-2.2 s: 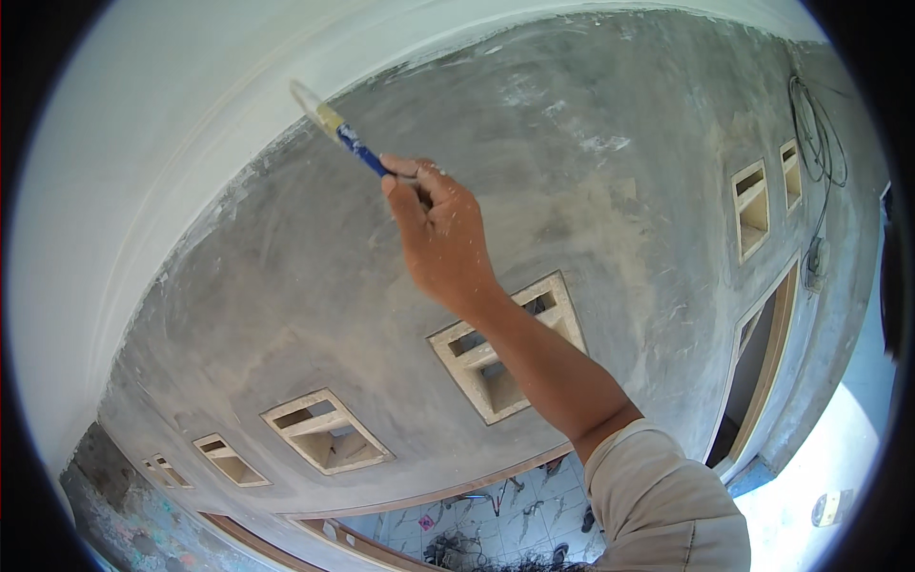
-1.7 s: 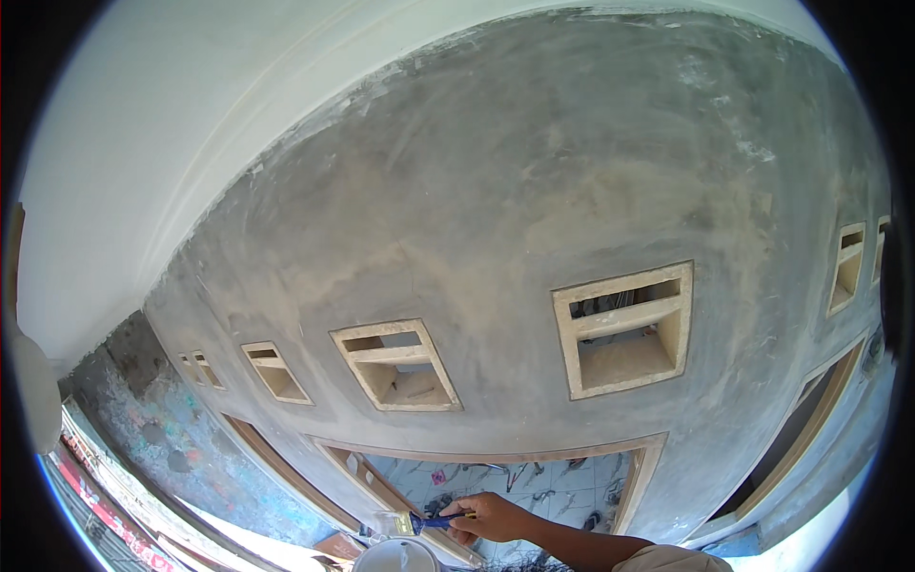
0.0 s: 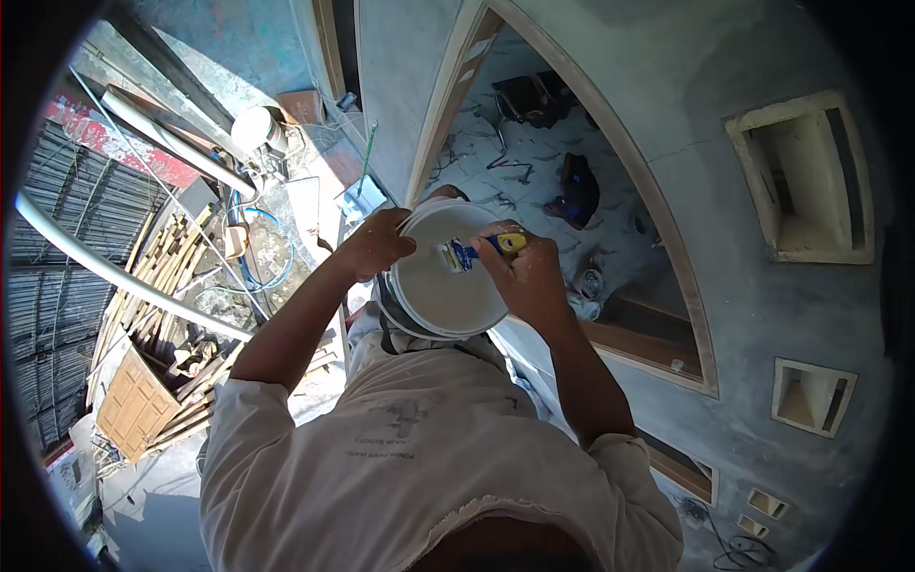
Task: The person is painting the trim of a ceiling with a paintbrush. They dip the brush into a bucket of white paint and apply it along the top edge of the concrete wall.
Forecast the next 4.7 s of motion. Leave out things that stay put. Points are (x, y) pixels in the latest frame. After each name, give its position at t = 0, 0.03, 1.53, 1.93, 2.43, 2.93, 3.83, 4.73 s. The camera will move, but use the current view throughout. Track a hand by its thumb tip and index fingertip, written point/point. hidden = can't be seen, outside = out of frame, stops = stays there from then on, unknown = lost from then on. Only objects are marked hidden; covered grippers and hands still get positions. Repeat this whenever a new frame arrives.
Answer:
paintbrush with blue and yellow handle: (473, 250) (467, 251) (508, 290) (494, 289) (866, 217) hidden hidden hidden
white paint bucket: (448, 270) (445, 271) (448, 273) (444, 267) (465, 230) (463, 218) (478, 212) hidden
left hand: (411, 244)/(414, 237) (410, 245)/(413, 237) (402, 249)/(410, 233) (398, 245)/(410, 236) (405, 231)/(411, 216) (389, 235)/(396, 219) (393, 226)/(400, 214) (397, 219)/(402, 210)
right hand: (478, 243)/(484, 242) (469, 244)/(475, 242) (549, 278)/(543, 278) (536, 283)/(529, 284) (870, 264)/(867, 255) unknown

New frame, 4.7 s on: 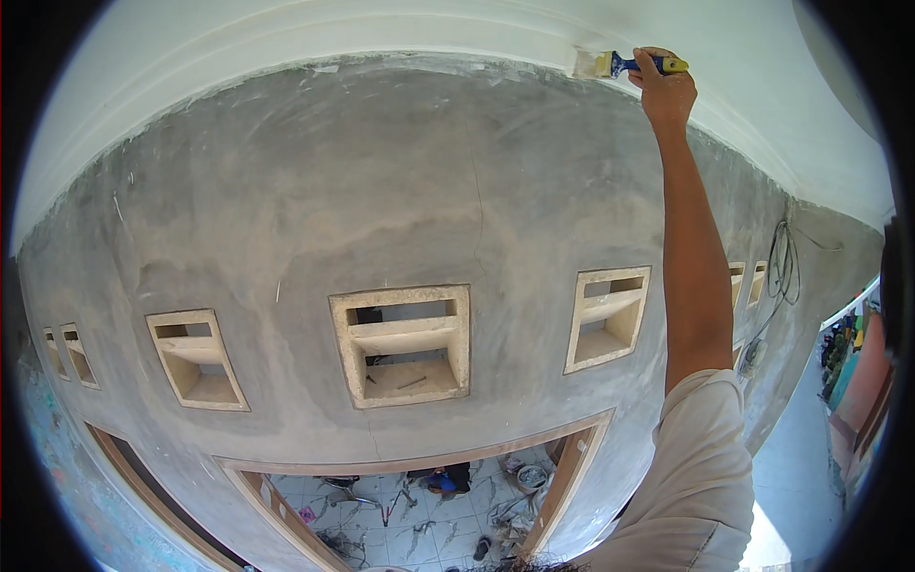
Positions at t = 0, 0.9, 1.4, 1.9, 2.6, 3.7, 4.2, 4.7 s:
paintbrush with blue and yellow handle: (625, 64) (553, 36) (721, 126) (601, 57) (687, 102) outside outside outside
left hand: outside outside outside (289, 561)/(284, 548) outside/(330, 559) outside outside outside
right hand: (636, 49)/(637, 53) (571, 20)/(570, 21) (731, 121)/(731, 122) (609, 45)/(604, 43) (683, 99)/(684, 92) outside outside (473, 557)/(472, 558)

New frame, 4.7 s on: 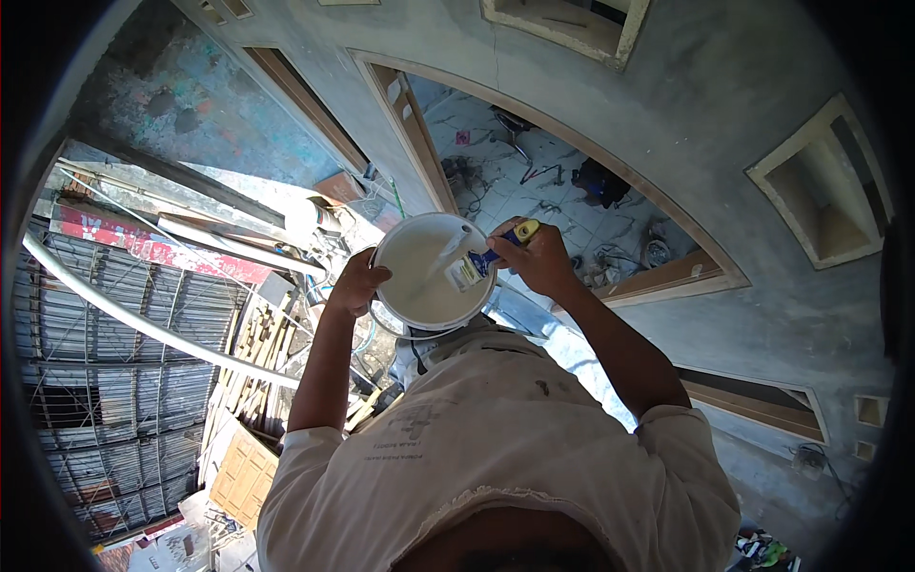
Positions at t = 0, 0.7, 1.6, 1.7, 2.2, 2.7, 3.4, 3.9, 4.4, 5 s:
paintbrush with blue and yellow handle: (483, 260) (489, 236) hidden hidden hidden hidden hidden hidden hidden hidden
white paint bucket: (433, 273) (433, 273) (451, 211) (455, 210) hidden hidden hidden hidden hidden hidden
left hand: (388, 276)/(399, 256) (388, 274)/(398, 259) (388, 277)/(393, 245) (388, 277)/(395, 245) (382, 277)/(391, 248) (388, 267)/(393, 233) (377, 287)/(379, 254) (380, 282)/(384, 249) (379, 271)/(384, 238) unknown
right hand: (492, 241)/(494, 242) (533, 226)/(525, 231) unknown

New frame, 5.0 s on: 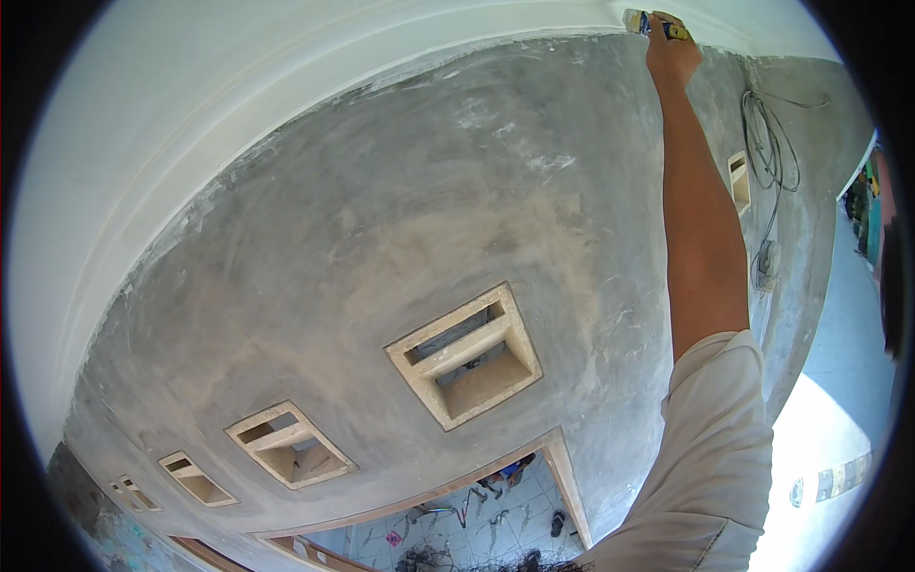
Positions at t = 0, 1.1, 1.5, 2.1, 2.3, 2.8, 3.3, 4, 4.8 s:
paintbrush with blue and yellow handle: (652, 24) (186, 170) (237, 130) (214, 141) (141, 213) (137, 218) (343, 549) outside outside
right hand: (651, 17)/(655, 16) (180, 193)/(168, 179) (238, 123)/(231, 111) (207, 166)/(190, 156) (141, 243)/(119, 235) (141, 230)/(130, 224) (342, 537)/(336, 534) outside outside

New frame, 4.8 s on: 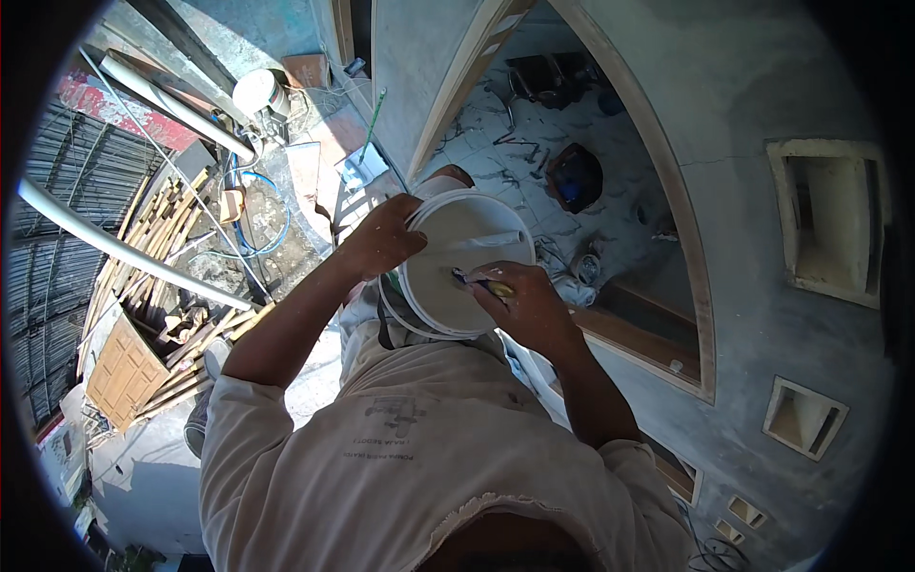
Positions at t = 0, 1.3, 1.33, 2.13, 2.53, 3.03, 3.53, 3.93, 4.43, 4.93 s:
paintbrush with blue and yellow handle: (476, 282) (733, 179) (784, 168) hidden hidden hidden hidden hidden hidden hidden
white paint bucket: (459, 266) (456, 227) (456, 225) (472, 204) (475, 200) stops
left hand: (415, 239)/(421, 216) (411, 215)/(413, 199) (411, 214)/(415, 199) (406, 209)/(411, 192) (408, 212)/(414, 195) (399, 209)/(408, 197) (403, 206)/(411, 195) (396, 207)/(410, 195) stops
right hand: (475, 289)/(474, 277) (758, 207)/(750, 196) (802, 205)/(795, 193) unknown

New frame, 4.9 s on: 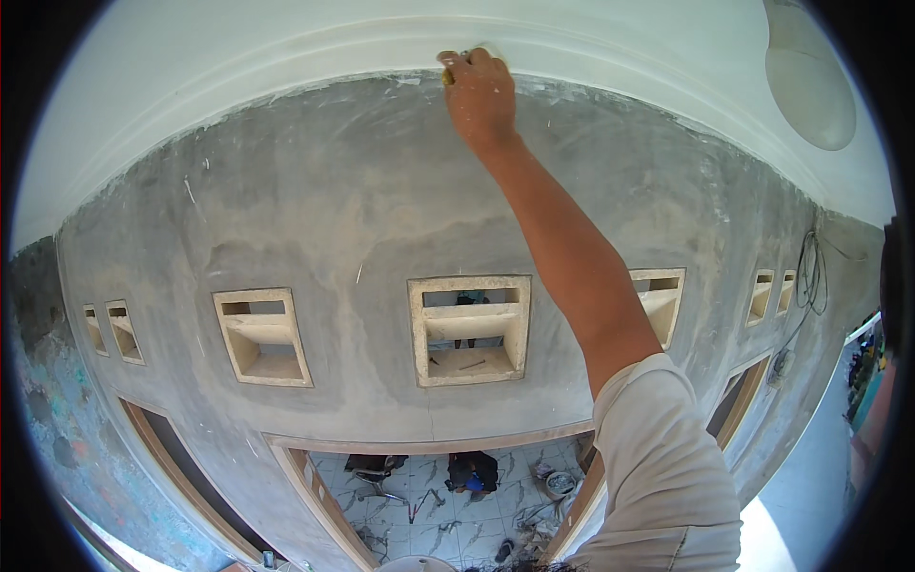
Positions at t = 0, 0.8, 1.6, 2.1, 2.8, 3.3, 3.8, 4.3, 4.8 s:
paintbrush with blue and yellow handle: (457, 66) (534, 86) (475, 75) (624, 96) (673, 110) (358, 49) (245, 92) (473, 64) (326, 58)
right hand: (450, 72)/(444, 57) (531, 110)/(522, 94) (480, 82)/(484, 69) (614, 86)/(615, 76) (674, 97)/(673, 90) (361, 55)/(366, 48) (257, 56)/(257, 51) (477, 59)/(478, 52) (324, 70)/(326, 60)

